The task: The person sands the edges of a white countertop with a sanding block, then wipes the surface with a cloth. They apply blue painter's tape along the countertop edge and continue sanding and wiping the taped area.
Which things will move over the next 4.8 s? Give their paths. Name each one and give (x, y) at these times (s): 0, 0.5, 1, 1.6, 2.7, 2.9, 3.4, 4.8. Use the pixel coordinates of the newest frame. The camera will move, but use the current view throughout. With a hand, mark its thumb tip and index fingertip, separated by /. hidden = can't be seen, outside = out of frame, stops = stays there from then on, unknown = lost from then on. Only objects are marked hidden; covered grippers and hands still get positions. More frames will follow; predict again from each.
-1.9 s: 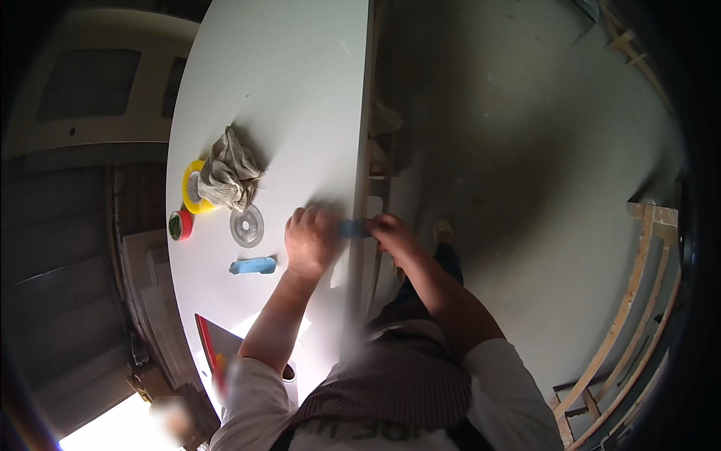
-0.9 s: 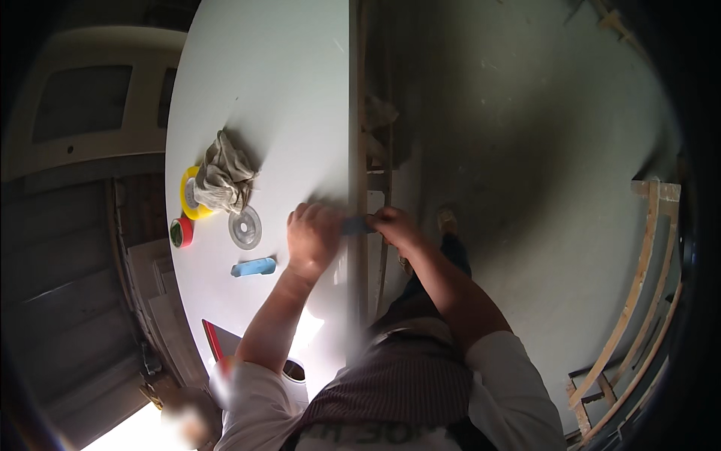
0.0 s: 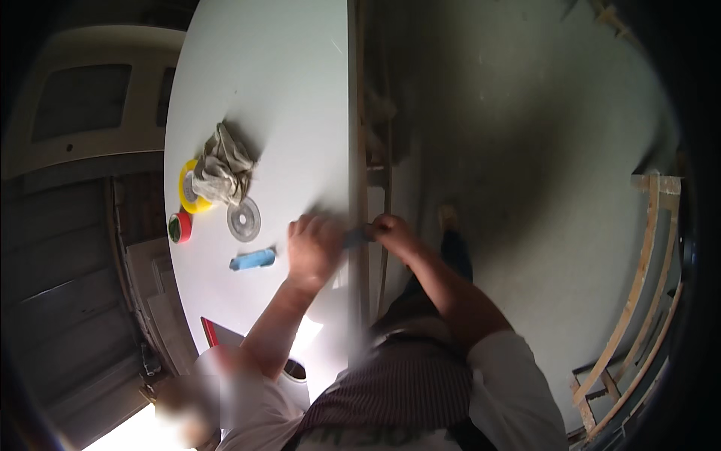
blue sandpaper strip: (356, 236) (326, 231) (361, 258) (356, 271) (332, 282) (338, 279) (351, 281) (345, 275)
left hand: (336, 228)/(334, 231) (292, 220)/(291, 228) (345, 256)/(344, 256) (329, 254)/(326, 260) (294, 265)/(294, 270) (309, 267)/(305, 275) (325, 286)/(316, 298) (321, 269)/(318, 280)
right hand: (362, 222)/(370, 229) (355, 232)/(363, 237) (366, 257)/(371, 256) (361, 260)/(367, 258) (362, 291)/(369, 291) (360, 281)/(364, 282) (362, 277)/(370, 279) (357, 269)/(366, 273)

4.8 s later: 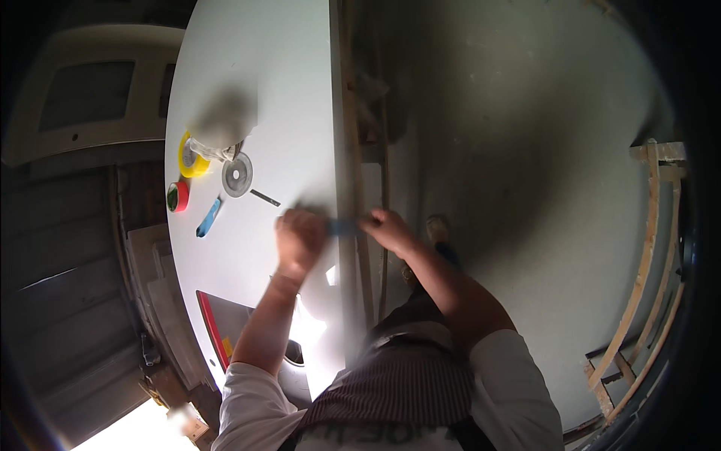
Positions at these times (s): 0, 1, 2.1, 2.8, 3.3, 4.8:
blue sandpaper strip: (341, 228) (345, 245) (320, 245) (322, 256) (360, 290) (336, 295)
left hand: (315, 219)/(313, 230) (317, 237)/(315, 247) (302, 248)/(299, 253) (297, 255)/(298, 265) (337, 285)/(333, 294) (309, 289)/(309, 299)
right hand: (354, 223)/(363, 229) (353, 239)/(364, 244) (345, 250)/(359, 254) (350, 262)/(360, 265) (361, 282)/(367, 284) (355, 293)/(366, 294)

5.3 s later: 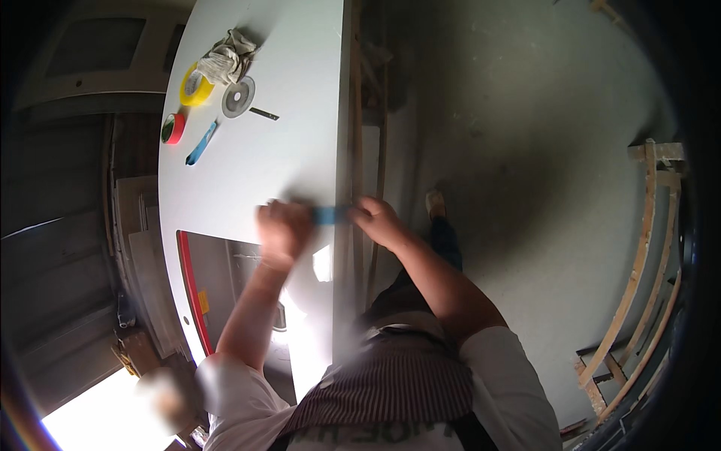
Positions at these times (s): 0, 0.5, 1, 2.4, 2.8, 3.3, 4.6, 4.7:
blue sandpaper strip: (330, 215) (336, 224) (341, 243) (237, 173) (252, 170) (253, 181) (352, 288) (376, 292)
off-white cloth rag: (228, 59) (228, 59) (228, 59) (228, 59) (228, 59) (271, 23) hidden hidden
left hand: (295, 208)/(294, 221) (307, 215)/(308, 224) (312, 231)/(311, 241) (229, 205)/(237, 214) (243, 199)/(248, 211) (243, 208)/(247, 219) (326, 302)/(335, 300) (344, 316)/(346, 316)
right hand: (344, 212)/(356, 218) (351, 222)/(362, 226) (346, 237)/(358, 241) (381, 178)/(379, 165) (243, 85)/(234, 60) (269, 23)/(274, 7) (368, 319)/(365, 292) (360, 335)/(351, 311)

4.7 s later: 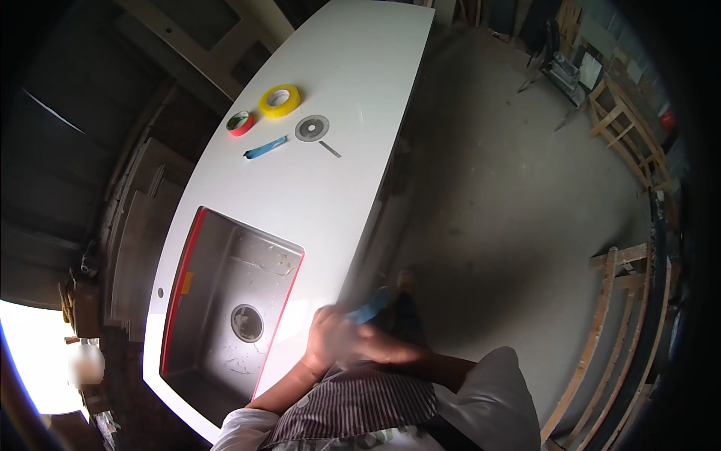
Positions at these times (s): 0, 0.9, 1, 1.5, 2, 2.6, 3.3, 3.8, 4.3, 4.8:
blue sandpaper strip: (370, 308) (346, 255) (356, 224) (346, 254) (398, 125) (393, 129) (403, 110) (366, 186) (368, 185) (400, 117)
left hand: (342, 318)/(342, 320) (328, 311)/(319, 300) (330, 312)/(319, 292) (330, 313)/(319, 288) (329, 318)/(316, 292) (325, 321)/(312, 295) (326, 325)/(311, 299) (325, 327)/(309, 302) (326, 323)/(313, 297) (331, 319)/(317, 291)
right hand: (344, 345)/(339, 325) (348, 255)/(353, 261) (356, 224)/(362, 232) (349, 246)/(356, 251) (397, 127)/(397, 134) (390, 131)/(398, 138) (402, 112)/(404, 122) (368, 186)/(375, 193) (370, 185)/(377, 193) (398, 120)/(403, 131)

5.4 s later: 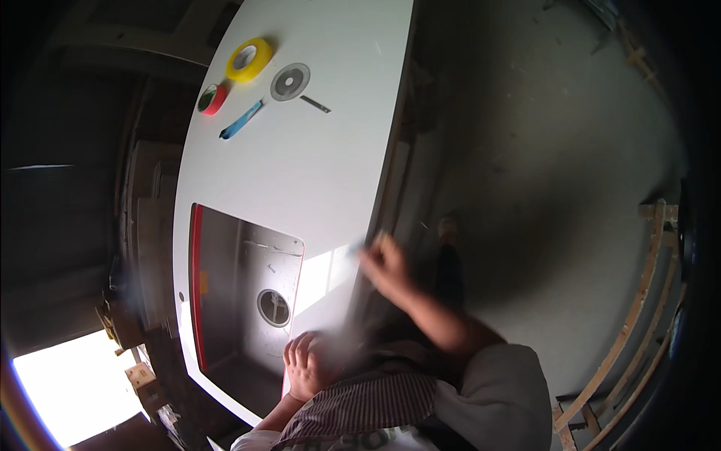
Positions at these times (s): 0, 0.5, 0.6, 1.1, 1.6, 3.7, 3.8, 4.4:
blue sandpaper strip: (356, 250) (414, 276) (424, 280) (460, 296) (500, 259) (366, 254) (363, 249) (366, 246)
off-white cloth rag: hidden (308, 399) (308, 399) (351, 227) (415, 11) (258, 135) stops
left hand: (339, 359)/(322, 343) (316, 354)/(307, 352) (308, 332)/(298, 329) (368, 257)/(346, 215) (414, 43)/(420, 19) (339, 240)/(337, 246) (336, 237)/(335, 242) (345, 235)/(343, 237)
right hand: (357, 251)/(371, 254) (356, 307)/(364, 303) (371, 340)/(379, 335) (457, 300)/(468, 305) (501, 259)/(502, 266) (383, 249)/(385, 255) (380, 247)/(382, 252) (376, 239)/(379, 248)

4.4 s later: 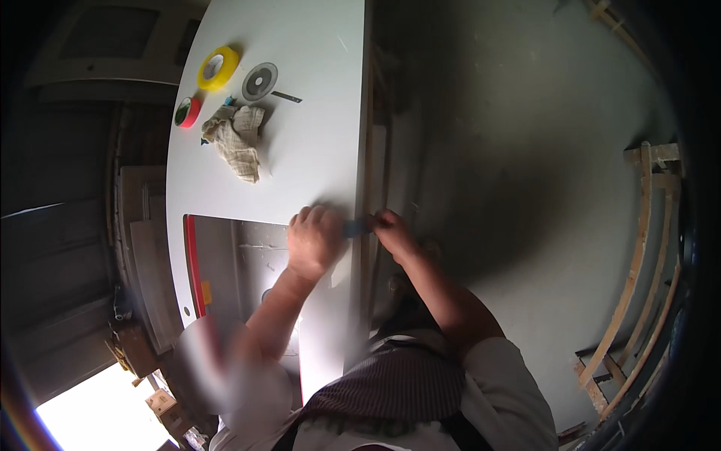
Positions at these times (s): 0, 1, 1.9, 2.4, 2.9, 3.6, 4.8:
blue sandpaper strip: (356, 228) (333, 223) (337, 244) (356, 264) (330, 255) (324, 270) (341, 296)
left hand: (332, 220)/(331, 221) (303, 208)/(295, 219) (311, 232)/(307, 241) (337, 258)/(334, 264) (297, 244)/(296, 250) (291, 262)/(292, 269) (317, 293)/(318, 293)
right hand: (364, 219)/(370, 228) (356, 227)/(360, 231) (358, 243)/(366, 249) (360, 255)/(368, 260) (355, 257)/(363, 263) (347, 275)/(351, 277) (357, 289)/(366, 293)

